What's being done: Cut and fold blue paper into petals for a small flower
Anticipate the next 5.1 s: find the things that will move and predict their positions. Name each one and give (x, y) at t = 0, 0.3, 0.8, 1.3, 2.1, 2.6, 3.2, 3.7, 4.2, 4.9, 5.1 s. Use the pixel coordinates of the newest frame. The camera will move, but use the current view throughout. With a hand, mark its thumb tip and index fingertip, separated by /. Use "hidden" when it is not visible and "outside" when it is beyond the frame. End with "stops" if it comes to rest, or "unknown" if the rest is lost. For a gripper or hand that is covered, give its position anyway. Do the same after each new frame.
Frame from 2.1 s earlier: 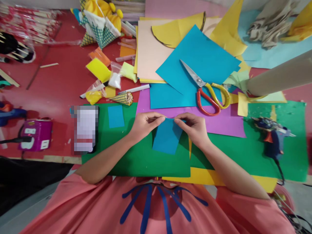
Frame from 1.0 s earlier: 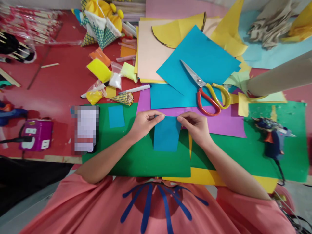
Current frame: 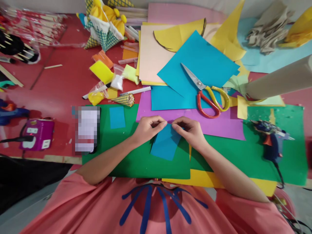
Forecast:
folded blue paper: (166, 140) (167, 142) (164, 132) (164, 133) (168, 124) (170, 127) (171, 126) (172, 123) (167, 121) (164, 118) (164, 117)
scissors with red and yellow handles: (204, 89) (204, 89) (204, 89) (204, 89) (204, 89) (204, 89) (204, 89) (204, 89) (204, 89) (203, 89) (219, 89)
left hand: (167, 123)/(166, 127) (169, 126)/(168, 128) (161, 115)/(158, 120) (163, 115)/(160, 120) (162, 117)/(158, 108) (166, 127)/(171, 109) (166, 127)/(172, 114) (165, 126)/(172, 114) (164, 124)/(169, 112) (163, 122)/(167, 109) (162, 122)/(166, 108)
right hand: (173, 125)/(172, 126) (172, 126)/(171, 128) (184, 118)/(186, 121) (179, 125)/(174, 121) (180, 120)/(179, 119) (180, 121)/(179, 113) (181, 122)/(184, 105) (182, 118)/(183, 112) (200, 106)/(196, 109) (204, 98)/(206, 87) (218, 100)/(218, 86)

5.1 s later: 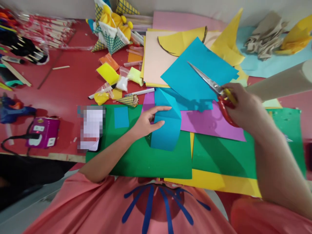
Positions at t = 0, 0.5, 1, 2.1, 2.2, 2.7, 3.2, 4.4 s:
folded blue paper: (167, 118) (167, 116) (167, 115) (170, 120) (170, 120) (170, 120) (171, 120) (173, 122)
scissors with red and yellow handles: (219, 92) (229, 133) (226, 133) (217, 134) (217, 134) (218, 134) (219, 134) (215, 136)
left hand: (165, 122)/(169, 109) (164, 123)/(167, 108) (163, 123)/(167, 108) (165, 128)/(173, 113) (165, 128)/(173, 113) (166, 128)/(173, 113) (167, 129)/(174, 112) (169, 131)/(175, 115)
right hand: (219, 102)/(218, 89) (225, 143)/(223, 130) (224, 143)/(221, 132) (214, 143)/(208, 130) (213, 143)/(208, 131) (213, 142)/(208, 130) (216, 141)/(209, 131) (211, 145)/(206, 133)

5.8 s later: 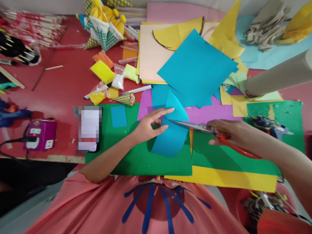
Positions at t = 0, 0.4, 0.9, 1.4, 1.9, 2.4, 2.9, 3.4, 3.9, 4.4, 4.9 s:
folded blue paper: (174, 117) (174, 116) (175, 116) (174, 114) (166, 100) (167, 99) (154, 87) (169, 107) (170, 117) (171, 121) (173, 113)
scissors with red and yellow handles: (211, 131) (210, 131) (207, 130) (207, 128) (215, 86) (207, 79) stops
blue paper offcut: hidden hidden hidden hidden (165, 124) (165, 123) (183, 97) (187, 85) stops
left hand: (167, 127)/(173, 109) (167, 126)/(172, 109) (168, 128)/(174, 111) (167, 126)/(173, 109) (163, 115)/(166, 100) (161, 114)/(166, 100) (155, 109)/(152, 91) (163, 116)/(163, 105) (166, 114)/(164, 108) (169, 121)/(167, 107) (164, 116)/(163, 104)
right hand: (209, 142)/(204, 128) (208, 141)/(203, 129) (205, 139)/(201, 129) (205, 138)/(202, 127) (209, 94)/(213, 83) (205, 91)/(205, 86) (196, 95)/(191, 91) (186, 110)/(184, 98) (177, 122)/(179, 105) (173, 122)/(176, 112) (185, 110)/(187, 107)

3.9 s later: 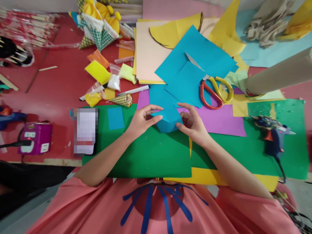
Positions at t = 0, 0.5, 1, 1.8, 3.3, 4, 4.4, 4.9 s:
folded blue paper: (168, 118) (169, 122) (171, 114) (173, 128) (167, 122) (160, 121) stops
left hand: (163, 116)/(162, 109) (167, 123)/(164, 108) (161, 117)/(160, 105) (162, 126)/(169, 121) (162, 119)/(158, 104) (165, 122)/(160, 123) stops
right hand: (175, 124)/(176, 106) (171, 124)/(174, 114) (183, 112)/(186, 108) (179, 122)/(176, 120) (172, 117)/(174, 118) (174, 120)/(171, 120) stops

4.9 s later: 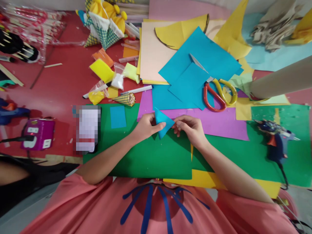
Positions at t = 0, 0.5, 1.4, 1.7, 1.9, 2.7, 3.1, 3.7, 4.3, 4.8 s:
folded blue paper: (163, 122) (164, 123) (169, 121) (169, 122) (168, 122) (166, 125) (166, 125) (166, 125) (170, 121) (171, 119)
left hand: (167, 123)/(162, 125) (168, 124)/(163, 125) (166, 117)/(161, 120) (167, 116)/(160, 121) (165, 115)/(159, 119) (161, 113)/(158, 116) (160, 113)/(157, 114) (158, 110)/(156, 115) (167, 119)/(162, 124) (170, 120)/(162, 126)
right hand: (176, 121)/(173, 123) (173, 124)/(173, 125) (177, 120)/(178, 124) (176, 121)/(178, 125) (176, 123)/(178, 125) (175, 124)/(177, 128) (174, 125)/(177, 128) (174, 126)/(177, 129) (177, 121)/(180, 125) (180, 118)/(183, 123)

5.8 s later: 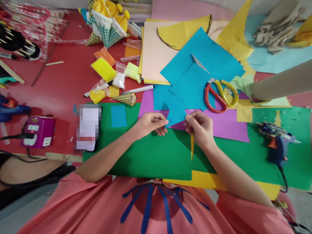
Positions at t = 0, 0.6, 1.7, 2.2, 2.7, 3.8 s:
folded blue paper: (176, 115) (177, 114) (171, 120) (173, 118) (175, 117) (170, 119)
left hand: (171, 122)/(166, 126) (172, 121)/(165, 126) (167, 118)/(162, 122) (168, 119)/(165, 116) (171, 128)/(169, 111) (166, 120)/(164, 112)
right hand: (185, 115)/(187, 121) (188, 114)/(189, 120) (180, 120)/(181, 124) (178, 120)/(181, 126) (178, 123)/(183, 127) (178, 125)/(177, 120)

